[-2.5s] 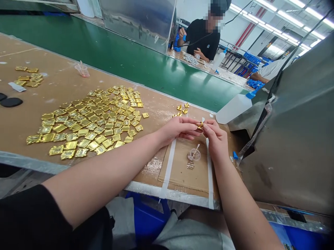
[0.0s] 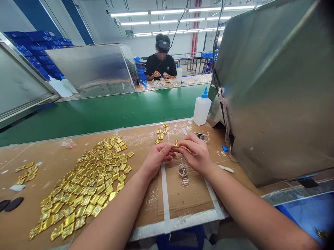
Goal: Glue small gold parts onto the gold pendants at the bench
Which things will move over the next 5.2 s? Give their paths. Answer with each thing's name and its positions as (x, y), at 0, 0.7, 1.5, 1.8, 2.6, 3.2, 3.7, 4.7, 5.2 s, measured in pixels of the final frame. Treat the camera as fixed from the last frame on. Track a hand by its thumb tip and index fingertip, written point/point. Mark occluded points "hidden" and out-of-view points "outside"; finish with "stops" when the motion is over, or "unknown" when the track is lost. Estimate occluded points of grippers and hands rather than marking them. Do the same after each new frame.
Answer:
gold rectangular pendant: (176, 147) (172, 144) (172, 147) (171, 147) (161, 145) stops
small gold ring part: (176, 143) (172, 142) (174, 150) (173, 150) (162, 143) stops
thin glue applicator stick: (183, 168) (183, 168) (183, 168) (183, 168) (183, 168) (183, 166) (180, 160) (182, 147) (182, 148)
gold rectangular pendant: hidden hidden hidden hidden hidden hidden (174, 144) (179, 152) (179, 151)
left hand: (171, 145)/(177, 149) (170, 146)/(173, 144) (173, 151)/(175, 147) (170, 149)/(172, 147) (141, 150)/(142, 146) (130, 156)/(134, 157) (178, 148)/(178, 140) (182, 157)/(182, 149) (183, 157)/(182, 149)
right hand: (179, 146)/(176, 147) (179, 146)/(177, 141) (176, 147)/(177, 149) (176, 146)/(174, 148) (176, 153)/(188, 157) (182, 161)/(191, 162) (180, 164)/(191, 165) (185, 140)/(195, 147) (184, 141)/(193, 148)

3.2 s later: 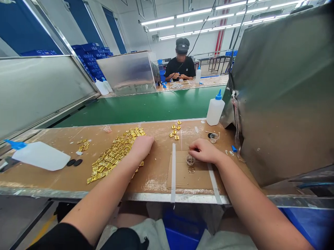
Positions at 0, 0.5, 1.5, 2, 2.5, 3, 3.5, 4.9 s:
thin glue applicator stick: (191, 156) (187, 150) (190, 141) (190, 142) (190, 150) (190, 152) (191, 142) hidden
gold rectangular pendant: hidden (185, 138) (189, 145) (189, 145) (189, 145) (189, 145) (189, 145) (187, 142)
left hand: (149, 143)/(152, 145) (188, 142)/(189, 135) (191, 150)/(192, 144) (192, 150)/(192, 144) (191, 149)/(192, 144) (190, 149)/(193, 144) (191, 150)/(192, 144) (190, 147)/(188, 140)
right hand: (190, 153)/(198, 154) (188, 154)/(198, 156) (195, 135)/(203, 142) (194, 136)/(202, 143) (192, 143)/(203, 147) (191, 144)/(202, 147) (194, 136)/(202, 142) (183, 150)/(193, 151)

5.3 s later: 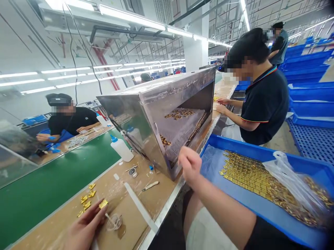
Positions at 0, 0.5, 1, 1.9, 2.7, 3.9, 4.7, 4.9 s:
gold rectangular pendant: (103, 203) (103, 203) (100, 203) (100, 198) (100, 199) (102, 201) (102, 201) (98, 204)
small gold ring part: hidden hidden (127, 199) (102, 175) (95, 199) (96, 205) stops
left hand: (107, 204)/(105, 201) (108, 205)/(104, 200) (103, 204)/(106, 196) (101, 201)/(102, 191) (102, 201)/(104, 190) (105, 204)/(108, 192) (105, 204)/(108, 194) (104, 204)/(103, 195)
right hand: (177, 158)/(177, 167) (166, 144)/(171, 145) (126, 199)/(134, 204) (103, 172)/(101, 178) (89, 199)/(103, 197) (92, 206)/(106, 202) stops

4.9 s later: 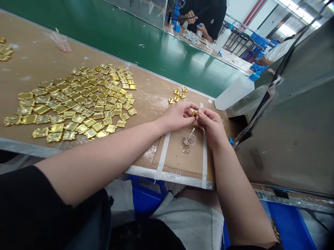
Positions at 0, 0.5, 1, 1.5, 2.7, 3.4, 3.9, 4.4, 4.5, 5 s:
gold rectangular pendant: (195, 114) (196, 110) (199, 106) (200, 105) (199, 106) (201, 105) (201, 106) (201, 106) (200, 106) (195, 106)
small gold ring part: (197, 113) (198, 110) (199, 108) (200, 108) (198, 107) (200, 108) (200, 109) (200, 109) (200, 109) (196, 104)
left hand: (194, 119)/(199, 112) (195, 114)/(202, 110) (196, 112)/(202, 102) (199, 107)/(201, 107) (199, 113)/(201, 106) (200, 114)/(205, 105) (200, 114)/(206, 105) (198, 113)/(205, 106) (198, 114)/(205, 107) (195, 102)/(197, 105)
right hand: (198, 112)/(198, 121) (200, 109)/(201, 111) (202, 109)/(203, 107) (202, 108)/(203, 106) (202, 107)/(203, 106) (201, 108)/(202, 104) (201, 109)/(201, 105) (201, 110)/(201, 106) (200, 110)/(201, 107) (198, 110)/(198, 104)

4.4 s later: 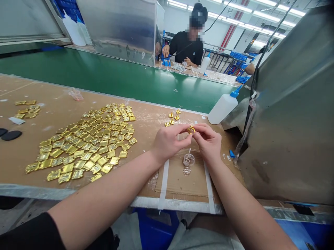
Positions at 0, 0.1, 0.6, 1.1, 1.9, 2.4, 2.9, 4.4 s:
gold rectangular pendant: (191, 128) (191, 128) (187, 128) (186, 131) (189, 133) (198, 132) (195, 135) (193, 131)
small gold ring part: (191, 131) (191, 131) (188, 126) (187, 129) (190, 131) (199, 129) (196, 134) (193, 133)
left hand: (190, 135)/(195, 128) (190, 136)/(195, 128) (186, 125)/(188, 127) (187, 127)/(188, 130) (190, 130)/(191, 131) (196, 137)/(195, 127) (196, 134)/(198, 141) (193, 136)/(194, 129)
right hand: (192, 131)/(192, 128) (191, 131)/(191, 129) (190, 132)/(189, 126) (187, 135)/(188, 126) (187, 138)/(190, 134) (194, 134)/(197, 134) (195, 136)/(195, 139) (200, 129)/(194, 142)

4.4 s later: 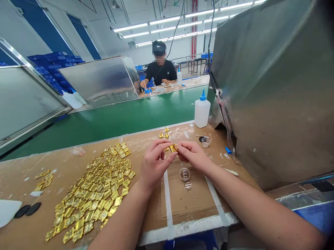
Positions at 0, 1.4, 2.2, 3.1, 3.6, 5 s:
right hand: (176, 144)/(180, 156) (176, 145)/(178, 150) (175, 148)/(177, 154) (175, 151)/(170, 147) (174, 155)/(169, 150) (175, 154)/(169, 152)

